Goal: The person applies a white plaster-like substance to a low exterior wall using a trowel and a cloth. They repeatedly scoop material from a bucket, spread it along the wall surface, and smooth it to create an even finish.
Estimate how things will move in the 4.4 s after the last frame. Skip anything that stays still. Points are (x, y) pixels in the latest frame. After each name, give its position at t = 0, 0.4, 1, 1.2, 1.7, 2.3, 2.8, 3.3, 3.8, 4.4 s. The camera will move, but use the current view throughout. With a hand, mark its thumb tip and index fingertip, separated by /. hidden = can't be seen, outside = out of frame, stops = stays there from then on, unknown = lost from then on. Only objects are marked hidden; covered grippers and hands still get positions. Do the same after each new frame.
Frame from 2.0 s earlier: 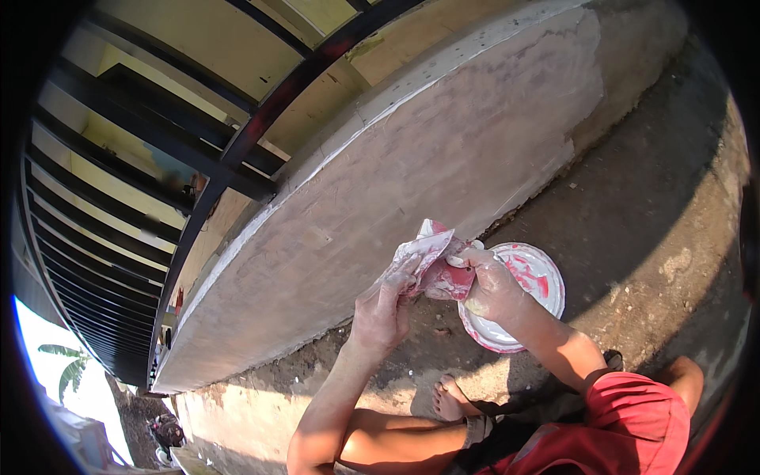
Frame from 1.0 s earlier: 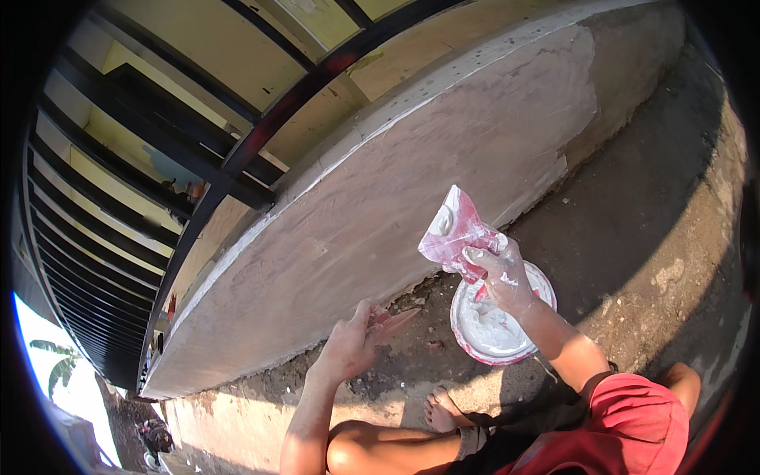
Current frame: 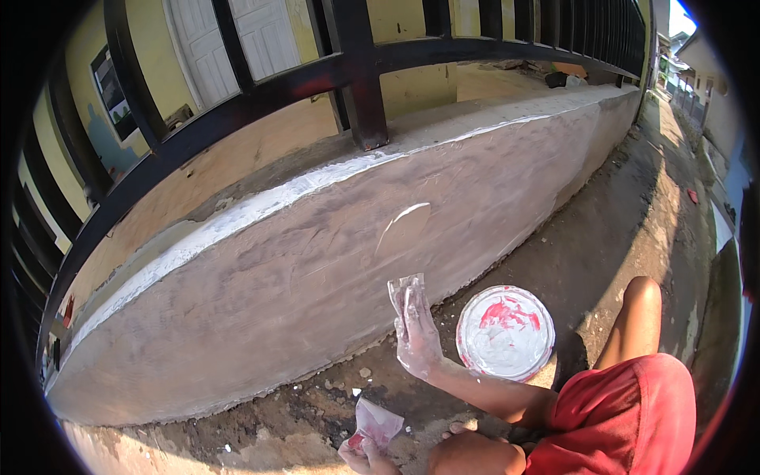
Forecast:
red plastic putty scraper: (407, 297) (420, 267) (525, 187) (577, 210) (654, 228) (552, 204) (565, 198) (549, 202) (569, 196) (567, 201)
red plastic putty scraper: (374, 426) (373, 421) (383, 412) (417, 382) (488, 312) (441, 361) (445, 364) (425, 376) (438, 379) (462, 377)
left hand: (368, 438)/(357, 438) (371, 433)/(358, 430) (370, 429)/(357, 425) (396, 393)/(385, 388) (473, 309)/(471, 298) (436, 352)/(432, 347) (437, 355)/(430, 349) (416, 378)/(408, 368) (428, 369)/(415, 364) (454, 378)/(441, 368)
right hand: (398, 317)/(407, 285) (448, 241)/(437, 237) (554, 183)/(522, 164) (612, 207)/(584, 188) (662, 234)/(661, 223) (541, 221)/(556, 201) (560, 215)/(566, 198) (538, 224)/(551, 200) (564, 214)/(570, 196) (561, 219)/(566, 201)

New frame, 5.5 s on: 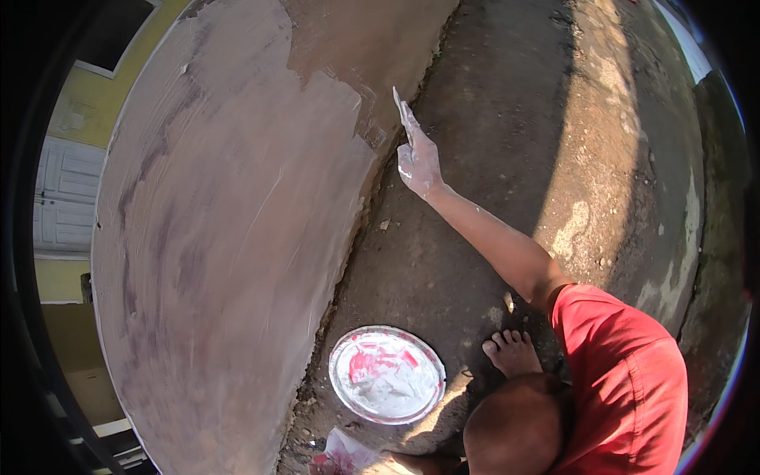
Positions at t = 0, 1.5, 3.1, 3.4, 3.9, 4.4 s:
red plastic putty scraper: (401, 112) (420, 99) (353, 345) (339, 346) (345, 363) (361, 356)
red plastic putty scraper: (344, 454) (327, 454) (409, 437) (401, 427) stops
left hand: (333, 452)/(326, 445) (321, 455)/(319, 449) (403, 445)/(402, 443) (399, 436)/(396, 430) stops
right hand: (400, 152)/(402, 108) (421, 136)/(417, 105) (351, 351)/(353, 335) (339, 350)/(337, 333) (344, 367)/(342, 359) (372, 364)/(369, 354)

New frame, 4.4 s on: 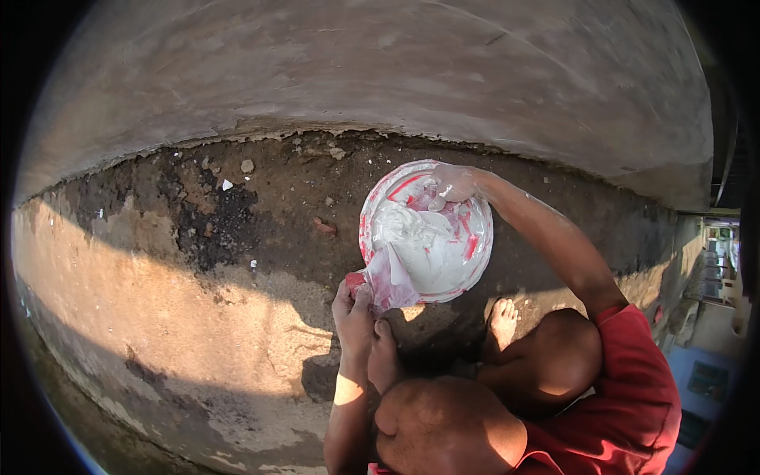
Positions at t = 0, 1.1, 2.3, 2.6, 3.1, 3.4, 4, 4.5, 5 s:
red plastic putty scraper: (432, 196) (456, 239) (534, 254) (608, 248) (603, 233) (618, 211) (585, 173) (610, 183) (585, 167)
red plastic putty scraper: (385, 280) (403, 252) (463, 235) (461, 212) (487, 187) (463, 160) (498, 189) (526, 215) (531, 220)
left hand: (365, 286)/(370, 276) (378, 260)/(380, 242) (429, 252)/(444, 243) (436, 223)/(443, 205) (482, 185)/(477, 173) (467, 157)/(450, 146) (509, 190)/(492, 176) (534, 215)/(523, 203) (540, 221)/(529, 211)
right hand: (437, 212)/(431, 203) (471, 268)/(460, 248) (549, 262)/(538, 242) (616, 260)/(611, 242) (603, 244)/(604, 234) (613, 216)/(617, 208) (571, 184)/(595, 179) (602, 195)/(612, 184) (569, 169)/(596, 172)

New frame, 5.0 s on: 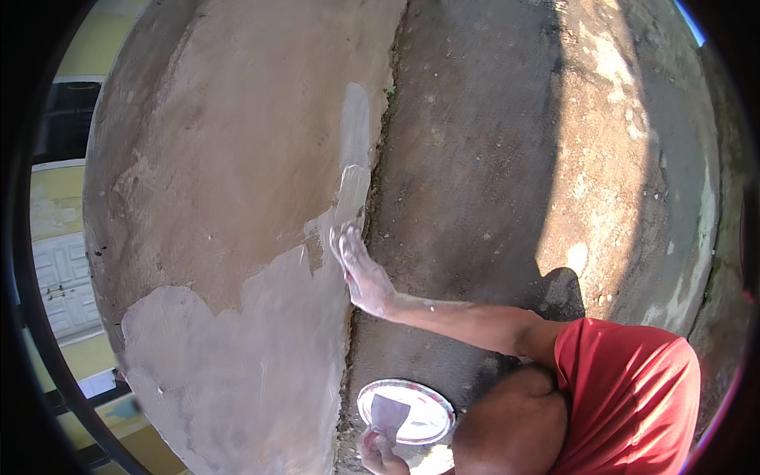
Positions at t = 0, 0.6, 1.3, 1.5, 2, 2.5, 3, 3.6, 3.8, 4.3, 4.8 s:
red plastic putty scraper: (343, 246) (353, 229) (354, 324) (387, 177) (376, 308) (408, 351) (417, 315) (380, 165) (341, 114) (360, 241) (332, 344)
red plastic putty scraper: (386, 419) (387, 428) (385, 420) (381, 425) (388, 386) (388, 377) (381, 332) (374, 367) (382, 372) (383, 394) (392, 406)
left hand: (380, 435)/(375, 428) (382, 444)/(381, 439) (379, 438)/(375, 433) (377, 445)/(376, 441) (375, 406)/(368, 397) (375, 383)/(373, 369) (380, 361)/(361, 355) (376, 386)/(364, 380) (384, 392)/(374, 386) (383, 408)/(372, 404) (395, 420)/(380, 421)
right hand: (352, 269)/(343, 235) (376, 245)/(353, 222) (373, 322)/(355, 296) (393, 217)/(383, 189) (399, 324)/(381, 313) (438, 358)/(409, 368) (445, 318)/(429, 306) (407, 180)/(389, 158) (354, 155)/(344, 122) (376, 258)/(357, 225) (363, 341)/(335, 321)

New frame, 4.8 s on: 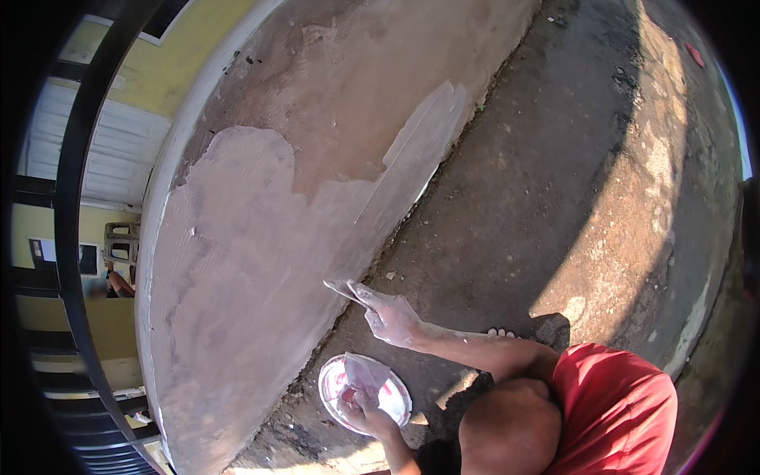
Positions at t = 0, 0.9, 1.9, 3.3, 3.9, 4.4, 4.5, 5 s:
red plastic putty scraper: (346, 291) (443, 143) (416, 156) (361, 254) (360, 280) (310, 227) (320, 254) (315, 286)
red plastic putty scraper: (362, 380) (338, 394) (329, 382) (329, 376) (326, 386) (328, 369) (321, 368) (321, 372)
left hand: (359, 395)/(344, 390) (337, 409)/(328, 405) (332, 401)/(321, 399) (330, 398)/(320, 399) (328, 404)/(320, 405) (329, 390)/(320, 390) stops
right hand: (374, 301)/(361, 271) (448, 174)/(446, 142) (418, 176)/(419, 142) (380, 272)/(362, 242) (370, 287)/(366, 251) (338, 244)/(317, 208) (353, 266)/(324, 234) (361, 286)/(332, 253)

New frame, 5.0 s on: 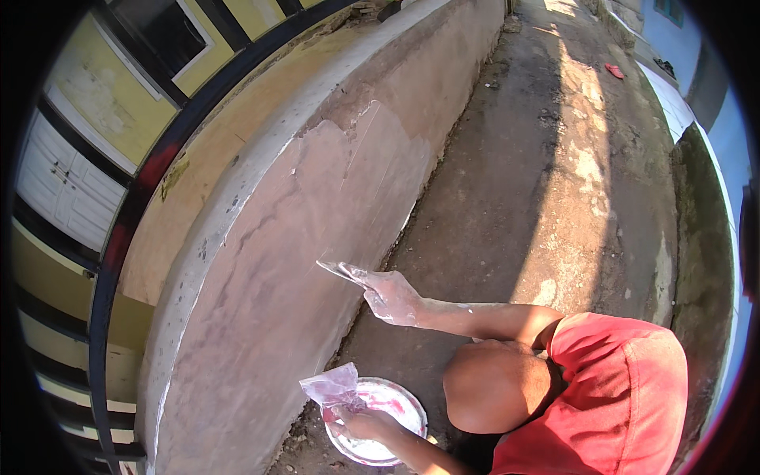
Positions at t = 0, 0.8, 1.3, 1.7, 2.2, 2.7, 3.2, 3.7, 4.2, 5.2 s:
red plastic putty scraper: (343, 273) (439, 142) (338, 317) (383, 287) (425, 276) (417, 293) (420, 308) (423, 305) (414, 118) (303, 233)
red plastic putty scraper: (332, 388) (336, 397) (350, 390) (360, 375) (371, 365) (378, 347) (363, 333) (398, 310) (370, 337) (361, 337)
left hand: (340, 406)/(328, 414) (343, 416)/(332, 422) (354, 402)/(346, 403) (351, 389)/(346, 382) (354, 377)/(352, 369) (359, 361)/(356, 352) (348, 350)/(339, 341) (397, 336)/(392, 328) (365, 353)/(357, 347) (359, 354)/(348, 349)
right hand: (382, 271)/(360, 243) (439, 168)/(429, 145) (359, 320)/(342, 301) (403, 286)/(389, 272) (443, 282)/(428, 269) (424, 305)/(410, 297) (430, 320)/(417, 311) (434, 306)/(417, 301) (420, 146)/(415, 121) (338, 263)/(322, 207)

